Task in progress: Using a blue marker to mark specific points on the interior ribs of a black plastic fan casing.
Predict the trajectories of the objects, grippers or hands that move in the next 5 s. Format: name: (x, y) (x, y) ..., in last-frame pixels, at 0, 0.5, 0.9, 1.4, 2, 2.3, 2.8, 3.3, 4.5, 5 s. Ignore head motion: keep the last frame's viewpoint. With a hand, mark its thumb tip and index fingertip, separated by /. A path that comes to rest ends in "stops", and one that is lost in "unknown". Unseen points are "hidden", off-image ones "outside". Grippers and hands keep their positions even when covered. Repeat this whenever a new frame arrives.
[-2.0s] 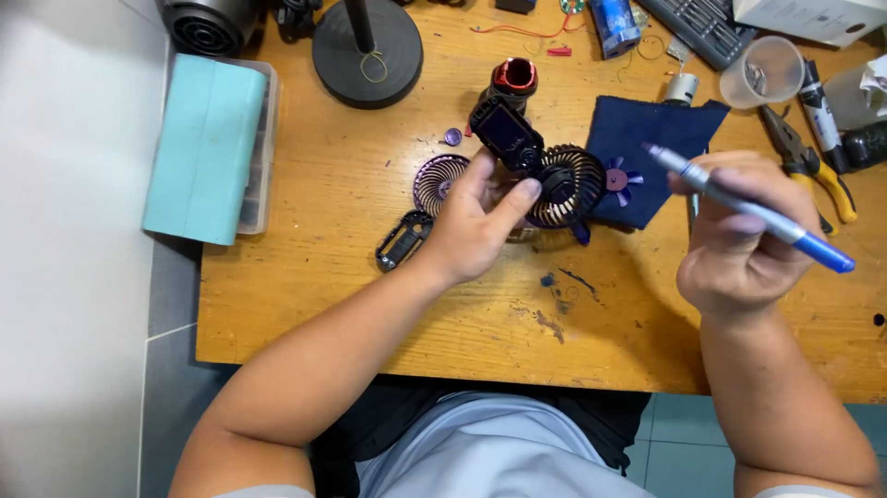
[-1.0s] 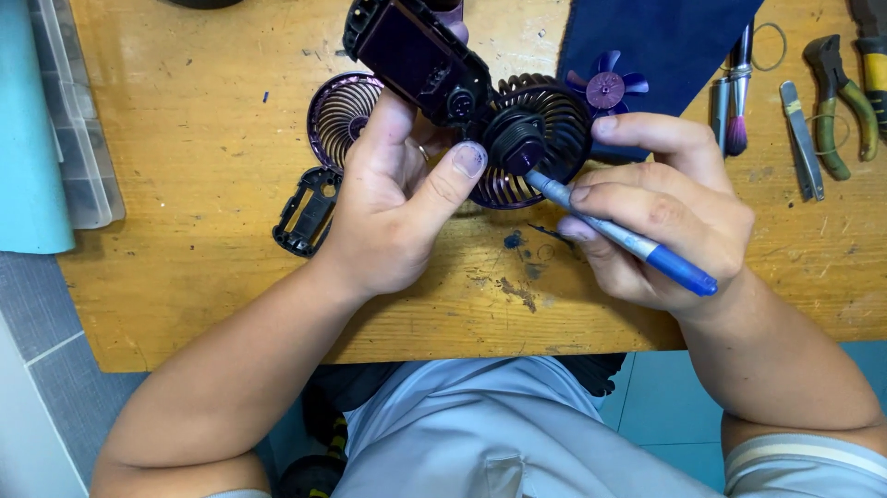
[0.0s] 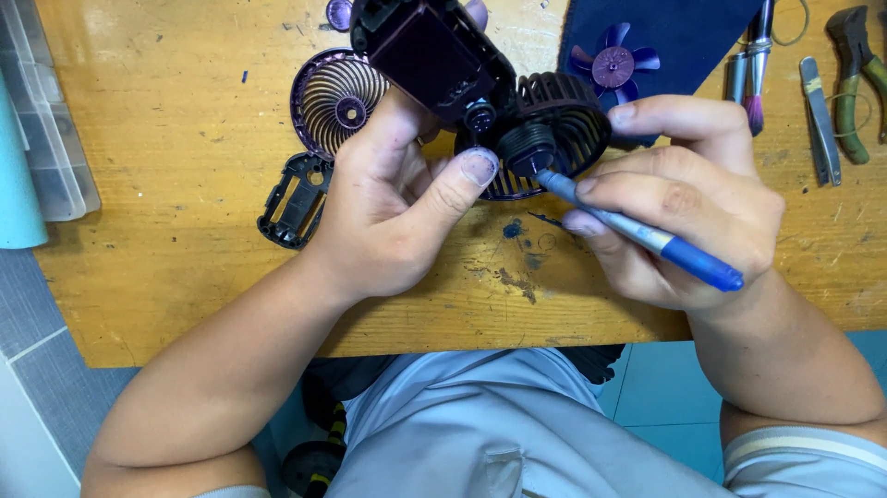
blue and grey marker: (638, 231) (635, 231) (629, 225) (632, 224) (643, 217) (657, 210) (648, 213) (661, 208) (661, 207) (656, 213)
left hand: (484, 159)/(467, 43) (483, 156)/(479, 74) (483, 156)/(478, 74) (482, 156)/(480, 69) (482, 158)/(482, 89) (484, 162)/(484, 87) (485, 161)/(485, 85) (484, 161)/(487, 86) (485, 163)/(485, 86) (485, 153)/(486, 64)
right hand: (576, 214)/(581, 200) (573, 217)/(580, 201) (571, 212)/(574, 194) (572, 215)/(576, 193) (578, 213)/(585, 190) (583, 208)/(595, 184) (575, 213)/(591, 192) (586, 211)/(598, 188) (587, 204)/(597, 184) (584, 208)/(594, 180)

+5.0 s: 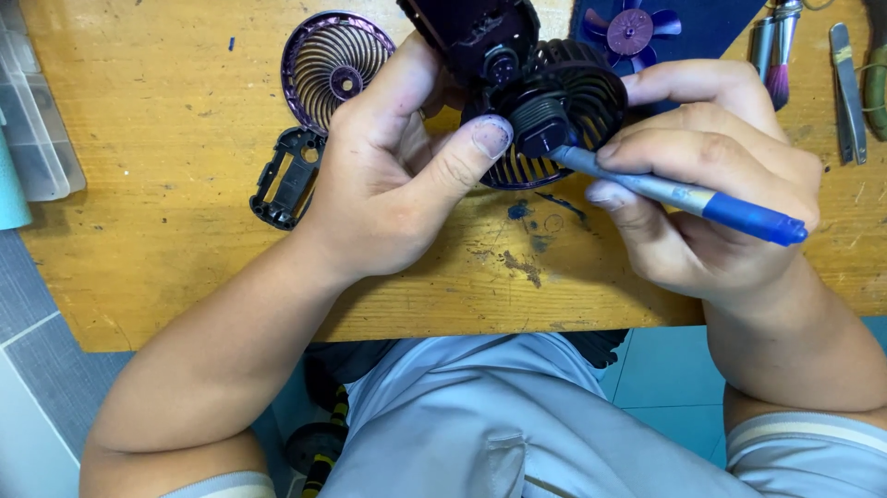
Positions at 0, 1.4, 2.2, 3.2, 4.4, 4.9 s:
blue and grey marker: (678, 194) (668, 194) (681, 193) (695, 188) (663, 207) (648, 228)
left hand: (494, 129)/(496, 29) (499, 127)/(495, 17) (500, 136)/(500, 28) (504, 134)/(497, 20) (481, 118)/(453, 6) (476, 87)/(490, 11)
right hand: (599, 189)/(610, 159) (599, 197)/(604, 176) (612, 198)/(610, 177) (618, 194)/(623, 170) (591, 202)/(597, 180) (588, 217)/(586, 193)

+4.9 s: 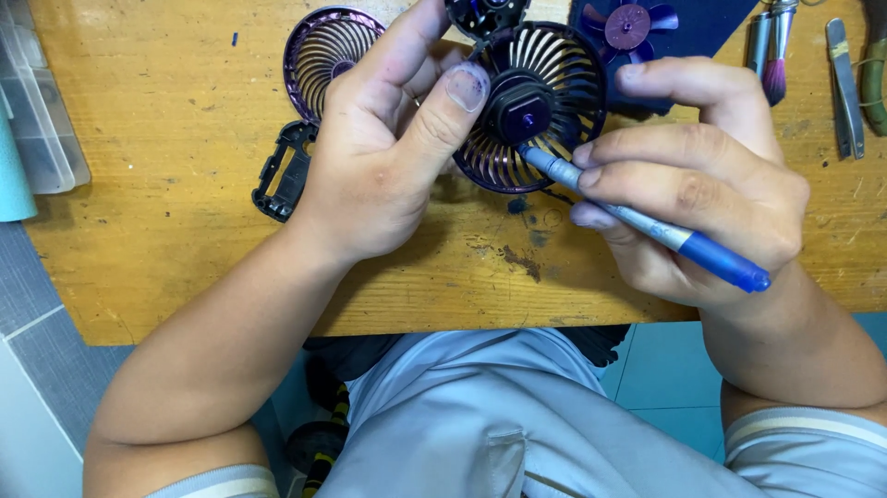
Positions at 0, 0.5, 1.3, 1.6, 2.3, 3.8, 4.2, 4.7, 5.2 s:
black plastic fan casing with handle: (524, 94) (524, 98) (531, 99) (534, 103) (535, 105) (528, 115) stops
blue and grey marker: (644, 217) (659, 207) (668, 204) (672, 203) (676, 201) (663, 214) (670, 211) (666, 217) (644, 249)
left hand: (475, 79)/(489, 5) (478, 94)/outside (484, 118)/(469, 5) (491, 116)/(482, 3) (491, 123)/(480, 12) (489, 106)/(487, 8) (491, 107)/(490, 10) (486, 95)/(490, 10) (475, 85)/(491, 12)
right hand: (586, 207)/(583, 184) (582, 201)/(589, 174) (587, 202)/(592, 176) (591, 202)/(595, 175) (593, 205)/(602, 181) (586, 215)/(591, 187) (588, 212)/(598, 185) (584, 214)/(596, 186) (578, 236)/(584, 213)

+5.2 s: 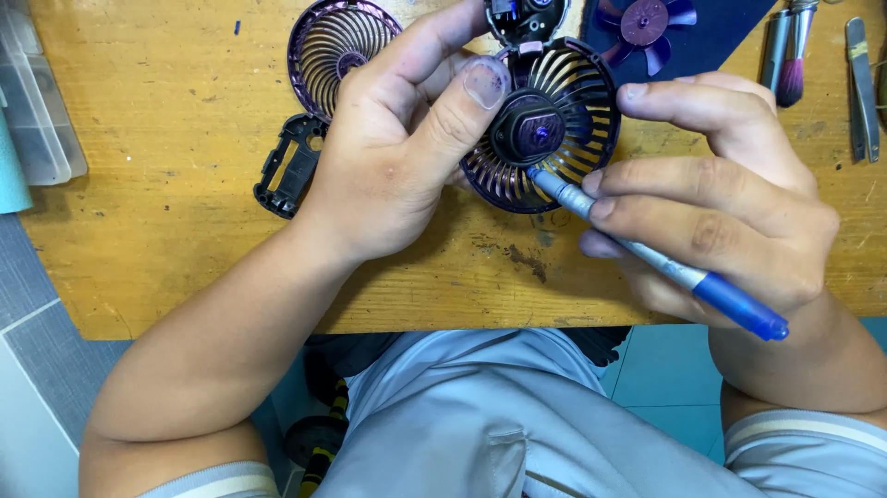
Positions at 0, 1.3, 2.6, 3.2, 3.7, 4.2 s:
blue and grey marker: (658, 253) (683, 225) (681, 240) (685, 232) (696, 226) (688, 230)
left hand: (488, 80)/(505, 4) (499, 108)/(498, 10) (495, 94)/(511, 4) (495, 88)/(512, 3) (501, 103)/(511, 10) (502, 106)/(514, 13)
right hand: (590, 238)/(597, 215) (599, 216)/(608, 194) (599, 240)/(607, 209) (604, 224)/(613, 193) (604, 221)/(614, 191) (602, 224)/(609, 197)

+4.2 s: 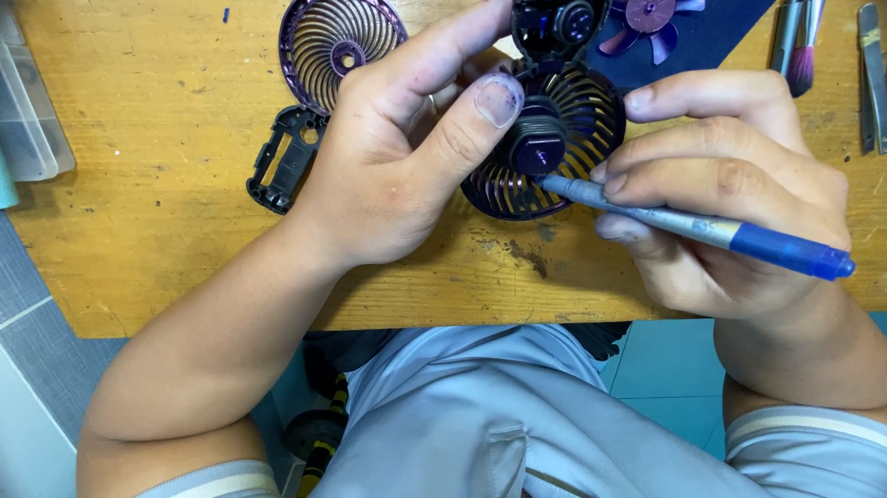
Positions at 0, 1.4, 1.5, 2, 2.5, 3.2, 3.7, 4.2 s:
black plastic fan casing with handle: (542, 119) (532, 114) (533, 116) (534, 116) (547, 102) (555, 103) stops
blue and grey marker: (696, 225) (683, 248) (709, 240) (692, 228) (691, 224) (705, 220) stops
left hand: (503, 97)/outside (485, 59)/(527, 5) (489, 64)/(529, 2) (495, 80)/(518, 3) (504, 94)/(525, 14) (519, 116)/(528, 16) (519, 119)/(535, 15) (524, 122)/(536, 16)
right hand: (606, 220)/(613, 191) (604, 242)/(609, 207) (619, 233)/(631, 197) (607, 217)/(612, 191) (607, 213)/(617, 184) (610, 213)/(622, 187) stops

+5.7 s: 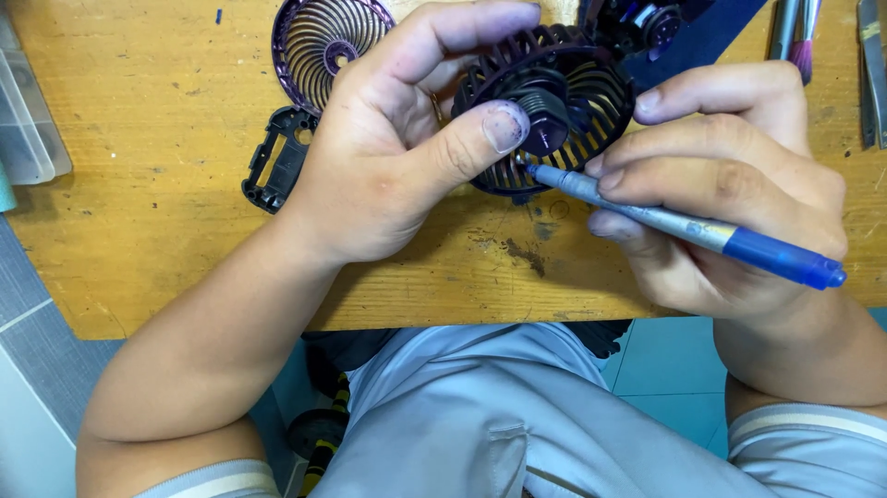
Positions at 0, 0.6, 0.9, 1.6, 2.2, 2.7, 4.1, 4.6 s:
blue and grey marker: (686, 224) (680, 219) (683, 220) (676, 230) (672, 235) (696, 225) (692, 215) (685, 221)
left hand: (511, 118)/(521, 18) (515, 123)/(523, 17) (512, 119)/(524, 20) (502, 106)/(516, 20) (494, 94)/(513, 24) (499, 101)/(520, 23) (513, 117)/(530, 9) (511, 119)/(529, 11)

